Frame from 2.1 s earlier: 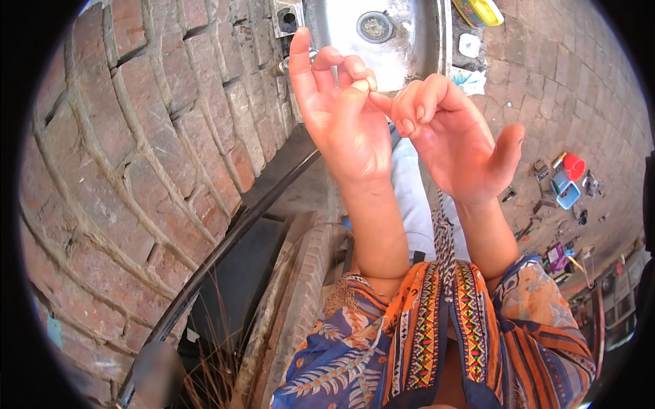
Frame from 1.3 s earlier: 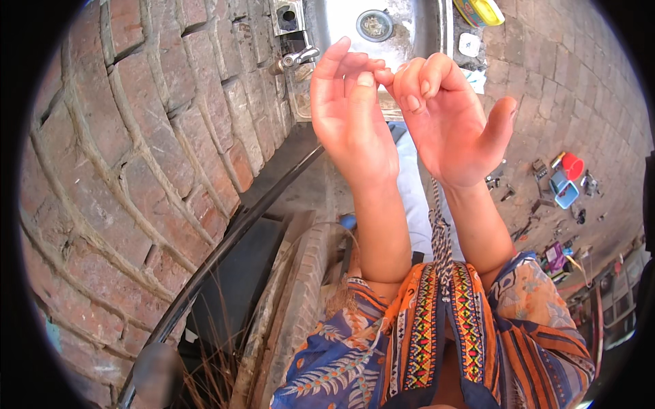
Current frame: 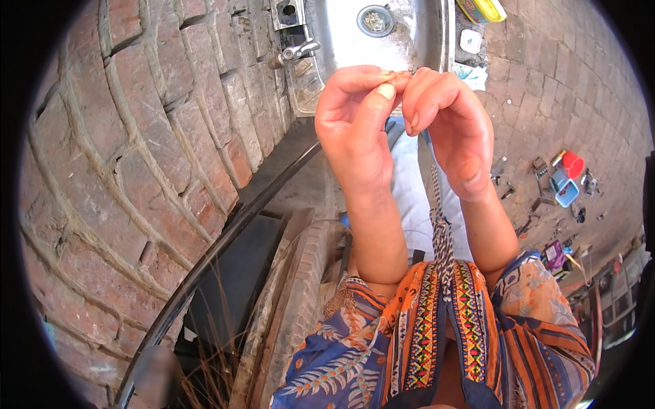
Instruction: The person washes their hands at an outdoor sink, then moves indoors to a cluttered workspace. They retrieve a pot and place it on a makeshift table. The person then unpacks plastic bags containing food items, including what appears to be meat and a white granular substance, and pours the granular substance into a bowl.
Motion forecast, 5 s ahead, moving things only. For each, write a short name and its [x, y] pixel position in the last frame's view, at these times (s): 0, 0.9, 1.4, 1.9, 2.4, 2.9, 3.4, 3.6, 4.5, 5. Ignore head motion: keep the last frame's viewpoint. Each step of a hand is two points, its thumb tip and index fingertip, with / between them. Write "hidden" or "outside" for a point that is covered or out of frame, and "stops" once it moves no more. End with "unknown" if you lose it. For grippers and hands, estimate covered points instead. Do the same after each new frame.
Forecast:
left hand: [384, 89]/[384, 78] [414, 69]/[424, 58] [430, 80]/[417, 59] [429, 91]/[418, 73] [439, 88]/[429, 77] [433, 79]/[424, 64] [433, 74]/[423, 58] [433, 72]/[424, 58] [425, 67]/[422, 50] [436, 70]/[430, 55]
right hand: [475, 189]/[425, 126] [524, 57]/[517, 84] [478, 106]/[449, 84] [476, 110]/[447, 90] [482, 106]/[453, 88] [477, 96]/[445, 80] [484, 98]/[452, 76] [480, 90]/[454, 71] [481, 96]/[453, 75] [486, 95]/[456, 75]

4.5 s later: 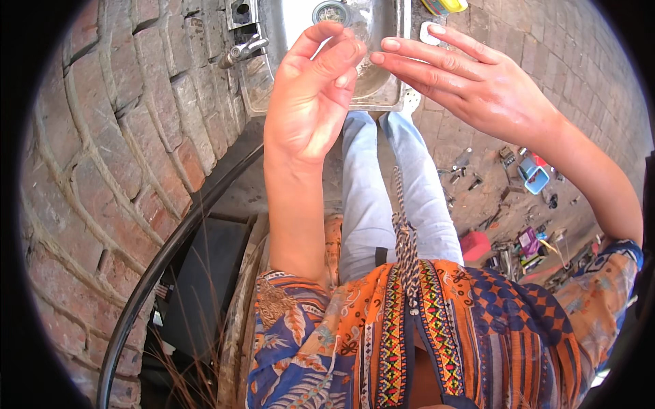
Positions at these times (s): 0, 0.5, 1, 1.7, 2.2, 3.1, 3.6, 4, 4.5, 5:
metal faucet handle: [247, 47] [247, 47] [247, 47] [247, 47] [247, 47] [247, 47] [258, 23] [253, 25] [247, 28] [242, 30]
left hand: [342, 50]/[338, 25] [364, 54]/[356, 34] [387, 61]/[370, 46] [362, 43]/[352, 22] [369, 50]/[358, 32] [348, 56]/[346, 34] [284, 28]/[295, 24] [277, 9]/[288, 5] [262, 19]/[275, 11] [285, 32]/[286, 22]
right hand: [438, 88]/[392, 59] [446, 85]/[400, 58] [457, 82]/[417, 61] [446, 105]/[397, 61] [440, 79]/[404, 53] [438, 89]/[400, 58] [257, 26]/[270, 15] [249, 8]/[264, 7] [244, 5]/[258, 6] [278, 13]/[274, 18]

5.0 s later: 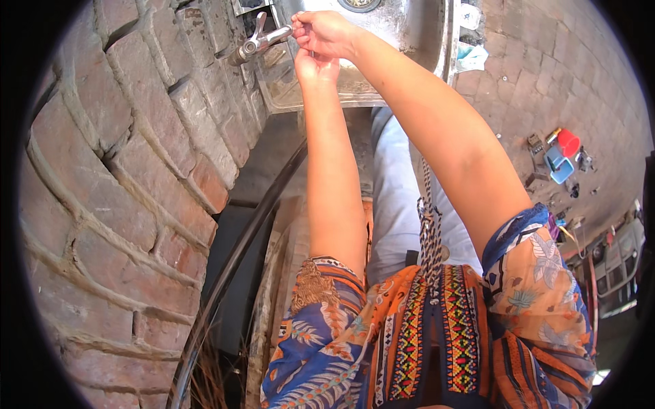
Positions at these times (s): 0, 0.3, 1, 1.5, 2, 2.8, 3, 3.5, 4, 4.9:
metal faucet handle: [259, 27] [259, 27] [246, 58] [245, 60] [245, 60] hidden hidden hidden hidden hidden
left hand: [304, 36]/[303, 24] [287, 51]/[281, 51] [261, 46]/[272, 34] [208, 219]/[234, 242] [241, 327]/[253, 331] [177, 327]/[173, 325] [154, 321]/[151, 318] [148, 309]/[146, 308] [138, 298]/[140, 297] [181, 332]/[182, 331]
right hand: [294, 16]/[290, 23] [280, 44]/[277, 50] [244, 82]/[234, 73] [270, 141]/[297, 152] [300, 236]/[300, 249] [160, 255]/[163, 257] [119, 252]/[122, 256] [98, 256]/[99, 258] [87, 253]/[90, 254] [127, 307]/[127, 305]

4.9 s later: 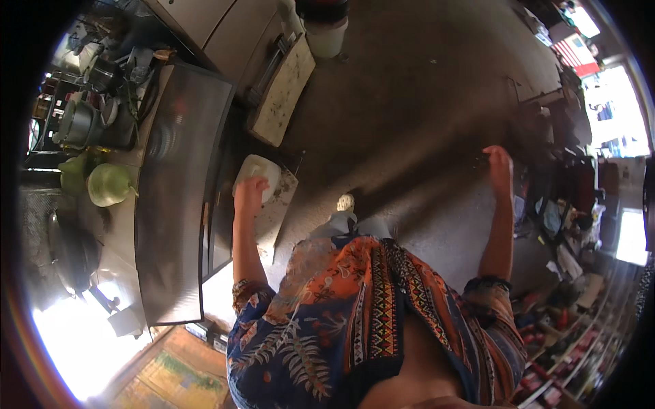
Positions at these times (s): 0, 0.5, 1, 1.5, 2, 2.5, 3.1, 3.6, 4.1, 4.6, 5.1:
wooden folding table: [281, 90] [281, 90] [281, 90] [318, 85] [354, 87] [348, 83] [376, 73] [388, 72] [394, 121] [393, 136] [376, 84]
left hand: [264, 185]/[264, 182] [304, 187]/[305, 189] [396, 220]/[396, 220] [470, 213]/[471, 213] [484, 183]/[484, 182] [463, 213]/[464, 213] [396, 141]/[396, 146] [370, 116]/[379, 117] [362, 195]/[366, 196] [354, 227]/[366, 229] [378, 243]/[394, 247]
right hand: [494, 145]/[490, 152] [461, 76]/[463, 77] [336, 73]/[328, 68] [320, 86]/[311, 81] [369, 106]/[371, 98] [366, 83]/[373, 76] [381, 77]/[391, 75] [372, 53]/[384, 54] [376, 90]/[380, 105] [376, 81]/[388, 95] outside/[400, 7]

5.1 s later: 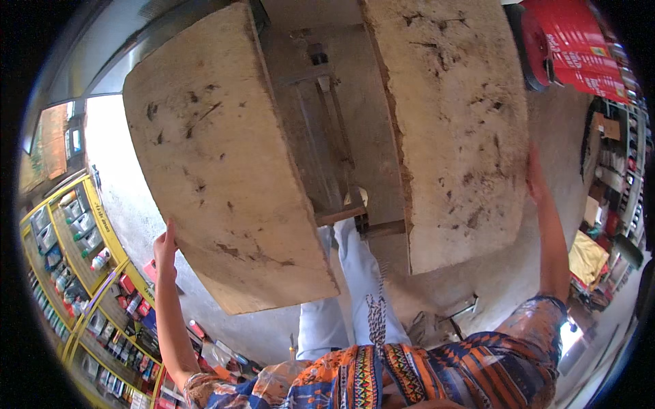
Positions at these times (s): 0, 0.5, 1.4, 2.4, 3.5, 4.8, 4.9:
wooden folding table: [333, 143] [351, 145] [331, 153] [389, 149] [357, 130] [492, 137] [492, 137]
left hand: [171, 220]/[182, 236] [177, 208]/[185, 215] [146, 180]/[156, 184] [224, 127]/[228, 131] [229, 142]/[225, 142] [611, 272]/[633, 239] [616, 265]/[635, 233]
right hand: [533, 146]/[516, 142] [553, 159]/[542, 155] [486, 171]/[478, 169] [498, 191]/[493, 189] [464, 143]/[478, 141] unknown

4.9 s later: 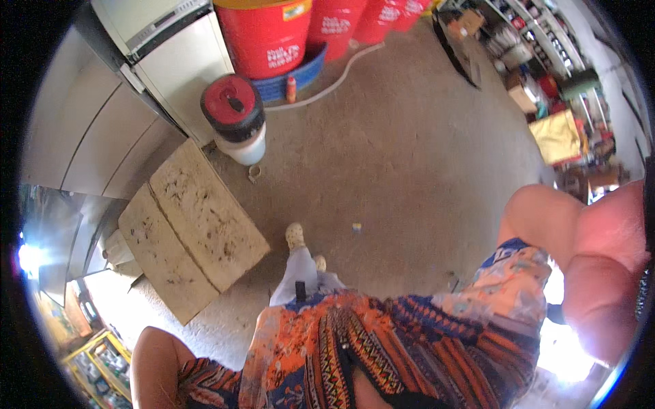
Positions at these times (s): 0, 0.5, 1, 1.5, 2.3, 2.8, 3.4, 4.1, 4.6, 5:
red and black rice cooker lid: [229, 100] [229, 100] [277, 156] [287, 150] [264, 100] [264, 100] [264, 100] [264, 100] hidden hidden
black inner cooking pot: hidden hidden hidden hidden [248, 159] [316, 163] [323, 146] [263, 240] [228, 169] [228, 169]
left hand: [266, 340]/[278, 276] [265, 356]/[249, 299] unknown
right hand: [538, 256]/[598, 234] [314, 150]/[313, 132] [300, 186]/[311, 170] [319, 173]/[315, 169] [324, 64]/[324, 66] [346, 125]/[351, 129] [352, 110]/[354, 111] [283, 208]/[281, 207] [255, 132]/[259, 125] [246, 217]/[248, 203]

